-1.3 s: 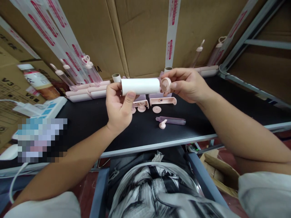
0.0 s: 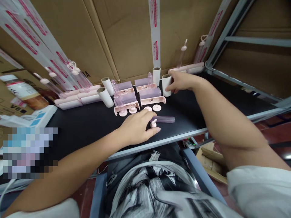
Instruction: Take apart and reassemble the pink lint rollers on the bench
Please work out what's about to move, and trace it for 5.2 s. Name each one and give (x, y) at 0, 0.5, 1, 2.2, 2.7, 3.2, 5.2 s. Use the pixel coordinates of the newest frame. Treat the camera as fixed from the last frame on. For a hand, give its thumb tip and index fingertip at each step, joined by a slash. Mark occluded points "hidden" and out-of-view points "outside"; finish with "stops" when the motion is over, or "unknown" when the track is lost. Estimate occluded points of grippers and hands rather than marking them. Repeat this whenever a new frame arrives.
translucent purple handle: (164, 119) (164, 119) (168, 105) (157, 99) stops
pink heart-loop handle cap: (154, 124) (154, 125) (145, 107) (148, 108) stops
left hand: (158, 127)/(156, 117) (153, 118)/(151, 121) (144, 105)/(144, 105) (135, 97)/(135, 85) (47, 68)/(52, 71) (89, 92)/(90, 94) (95, 80)/(94, 85)
right hand: (164, 93)/(167, 81) (158, 103)/(161, 100) (163, 110)/(159, 105) (165, 69)/(169, 63) (181, 64)/(182, 68) (179, 75)/(180, 76) (193, 69)/(192, 70)

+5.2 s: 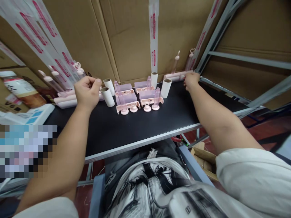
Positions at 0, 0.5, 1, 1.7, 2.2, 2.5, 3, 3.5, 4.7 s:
translucent purple handle: (121, 102) (121, 102) (121, 102) (121, 102) (116, 90) (118, 90) (124, 93) (129, 99) (132, 102)
pink heart-loop handle cap: (134, 107) (134, 107) (134, 107) (133, 107) (129, 93) (132, 93) (134, 94) hidden (137, 100)
left hand: (99, 79)/(98, 84) (111, 81)/(111, 88) (127, 97)/(121, 94) (124, 93)/(118, 96) (97, 73)/(103, 82) (105, 78)/(107, 84) (124, 97)/(122, 100) (135, 106)/(135, 106) (128, 107)/(131, 104)

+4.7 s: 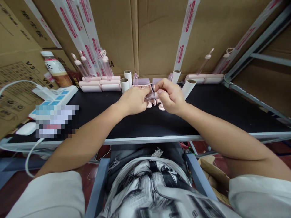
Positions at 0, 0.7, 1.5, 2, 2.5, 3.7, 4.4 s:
translucent purple handle: (151, 96) (150, 96) (139, 114) (138, 115) stops
pink heart-loop handle cap: (157, 95) (156, 95) (152, 112) (152, 114) (153, 115) (156, 115) (156, 115)
round pink end cap: (139, 106) (139, 106) (139, 106) (139, 106) (140, 106) (149, 93) (149, 96)
left hand: (144, 101)/(147, 98) (144, 100)/(146, 96) (121, 74)/(122, 74) (135, 91)/(136, 92) (139, 106)/(137, 107) (152, 96)/(144, 92) (126, 87)/(122, 77)
right hand: (157, 92)/(156, 93) (155, 92)/(153, 91) (152, 115)/(150, 116) (152, 118)/(147, 113) (150, 118)/(146, 111) (148, 100)/(147, 95) (147, 96)/(147, 99)

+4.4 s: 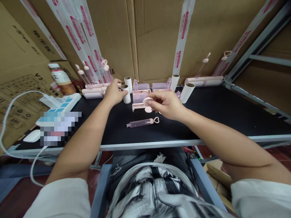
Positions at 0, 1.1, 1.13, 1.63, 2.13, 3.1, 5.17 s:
round pink end cap: (148, 102) (151, 90) (151, 90) (149, 86) (168, 70) (171, 74) hidden
round pink end cap: (148, 110) (148, 110) (148, 110) (148, 110) (148, 110) hidden (133, 69)
white lint paper roll: (126, 94) (144, 102) (144, 102) (148, 100) (164, 88) (162, 89) (134, 84)
left hand: (127, 93)/(122, 84) (152, 99)/(146, 83) (152, 99)/(146, 82) (153, 96)/(146, 79) (149, 102)/(152, 102) unknown
right hand: (146, 102)/(147, 105) (155, 95)/(146, 90) (155, 95)/(146, 90) (150, 102)/(146, 85) (158, 94)/(167, 69) (162, 90)/(170, 72) (158, 101)/(151, 103)

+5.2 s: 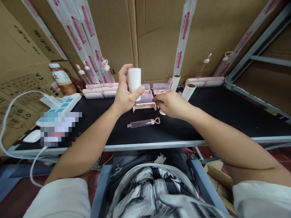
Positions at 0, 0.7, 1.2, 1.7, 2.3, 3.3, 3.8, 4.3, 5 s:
round pink end cap: (134, 69) (136, 71) (138, 73) (139, 76) (142, 78) (152, 89) (156, 80) (157, 80) (157, 88)
white lint paper roll: (135, 84) (136, 85) (137, 87) (137, 88) (139, 91) (146, 102) (151, 97) (152, 99) (152, 106)
pink roller frame: (145, 106) (144, 106) (143, 109) (143, 111) (144, 109) (151, 114) (158, 108) (160, 106) (160, 109)
right hand: (158, 102)/(151, 104) (157, 111)/(154, 112) (154, 108)/(154, 109) (154, 105)/(153, 106) (158, 99)/(155, 102) (161, 98)/(156, 102) (164, 85)/(161, 84) (166, 81)/(155, 87) (168, 84)/(156, 90)

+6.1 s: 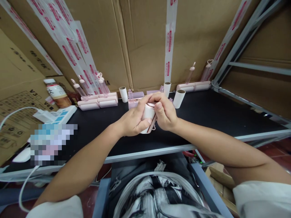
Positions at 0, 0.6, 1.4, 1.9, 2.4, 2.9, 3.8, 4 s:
translucent purple handle: hidden (133, 132) (140, 109) (140, 109) (146, 103) (153, 92) (145, 103) (145, 103)
pink heart-loop handle cap: (154, 128) hidden hidden hidden hidden hidden hidden (162, 123)
white lint paper roll: (147, 118) (121, 99) (123, 104) (124, 104) (131, 95) (143, 75) (135, 94) (135, 94)
pink roller frame: (153, 121) (128, 99) (130, 105) (131, 106) (138, 98) (149, 83) (140, 97) (141, 98)
translucent purple roller cover: (133, 104) (133, 104) (133, 104) (133, 104) (133, 104) (138, 108) (133, 94) (133, 94)
left hand: (152, 125)/(152, 96) (129, 97)/(126, 86) (131, 103)/(130, 90) (136, 107)/(131, 92) (118, 87)/(129, 87) (133, 112)/(135, 103) (130, 104)/(131, 89) (135, 104)/(134, 87)
right hand: (156, 106)/(148, 105) (138, 135)/(135, 131) (143, 111)/(136, 107) (143, 112)/(138, 108) (145, 105)/(145, 108) (153, 95)/(149, 91) (145, 107)/(147, 109) (142, 105)/(148, 110)

